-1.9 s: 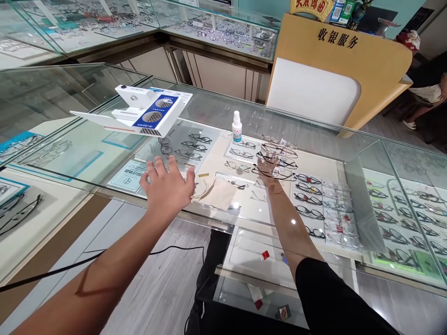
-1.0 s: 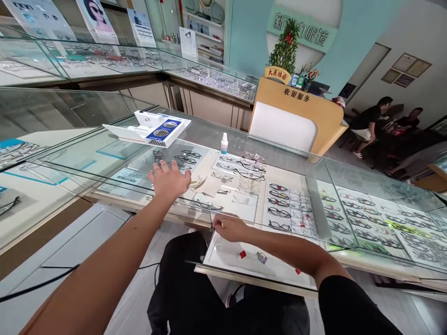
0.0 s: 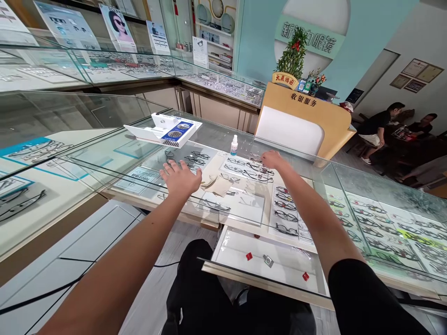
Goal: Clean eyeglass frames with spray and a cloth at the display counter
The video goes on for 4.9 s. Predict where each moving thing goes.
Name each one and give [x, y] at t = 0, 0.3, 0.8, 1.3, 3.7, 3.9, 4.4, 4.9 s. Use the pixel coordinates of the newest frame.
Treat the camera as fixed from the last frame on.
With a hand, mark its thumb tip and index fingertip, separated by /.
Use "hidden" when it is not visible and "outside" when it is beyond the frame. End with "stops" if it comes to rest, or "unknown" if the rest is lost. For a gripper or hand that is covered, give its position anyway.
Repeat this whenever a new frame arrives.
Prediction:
brown translucent eyeglasses: [258, 156] [260, 153] hidden hidden [254, 189] stops
right hand: [263, 161]/[264, 167] [265, 159]/[263, 161] [262, 196]/[255, 175] [248, 252]/[244, 233] unknown

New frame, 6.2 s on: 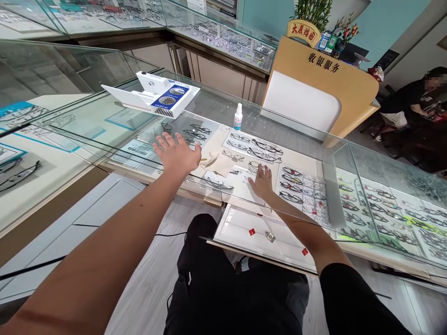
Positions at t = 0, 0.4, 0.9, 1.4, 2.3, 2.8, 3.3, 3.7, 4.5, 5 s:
black-framed eyeglasses: [266, 148] [266, 148] [266, 148] [266, 148] [263, 146] [264, 140] [243, 227] [253, 192] [250, 177] [251, 177]
right hand: [249, 178]/[256, 168] [248, 172]/[255, 165] [248, 171]/[257, 164] [247, 185]/[245, 182] [270, 153]/[267, 151] [263, 153]/[266, 145] [254, 260]/[245, 229] [254, 205]/[255, 195] [251, 184]/[253, 178] [251, 188]/[253, 184]

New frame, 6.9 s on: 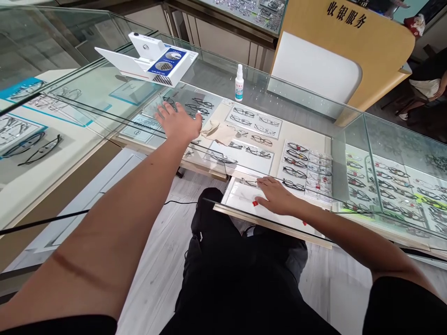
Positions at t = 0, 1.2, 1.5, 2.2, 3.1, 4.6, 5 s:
beige cleaning cloth: [223, 134] [223, 134] [223, 134] [211, 124] [284, 169] hidden [419, 209]
white display drawer with red ornaments: [271, 207] [271, 207] [272, 206] [271, 205] [271, 196] [279, 203] [279, 203]
white display drawer with cards: hidden hidden hidden [158, 171] [158, 171] [171, 161] [169, 161]
black-framed eyeglasses: [247, 182] [255, 169] stops
left hand: [199, 113]/[175, 104] [199, 112]/[175, 103] [199, 111]/[178, 104] [200, 113]/[195, 111] [284, 156]/[273, 154] [209, 172]/[207, 174] [210, 170]/[212, 173]
right hand: [255, 198]/[254, 186] [251, 184]/[252, 180] [271, 217]/[265, 203] [298, 214]/[316, 190] [303, 189]/[314, 177] unknown

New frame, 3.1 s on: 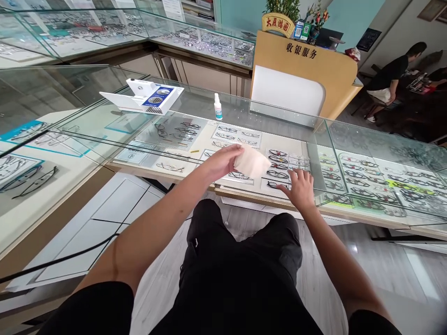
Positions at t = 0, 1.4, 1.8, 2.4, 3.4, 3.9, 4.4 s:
beige cleaning cloth: [251, 163] hidden [362, 178] stops
white display drawer with cards: [161, 174] [164, 178] [161, 178] [160, 188] [152, 205] [149, 213] [146, 223]
left hand: [250, 153]/[243, 154] [198, 183]/[197, 186] [200, 182]/[202, 185] [192, 202]/[191, 208] [173, 244]/[174, 245] unknown

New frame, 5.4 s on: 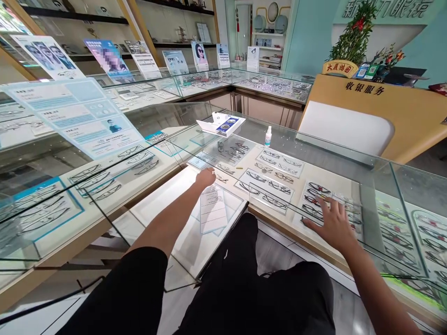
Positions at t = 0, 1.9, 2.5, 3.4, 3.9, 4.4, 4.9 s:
thin brown-rimmed eyeglasses: [220, 178] hidden [222, 176] [222, 176] [222, 176] [219, 182] [215, 188]
right hand: [306, 216]/[317, 198] [299, 210]/[309, 191] stops

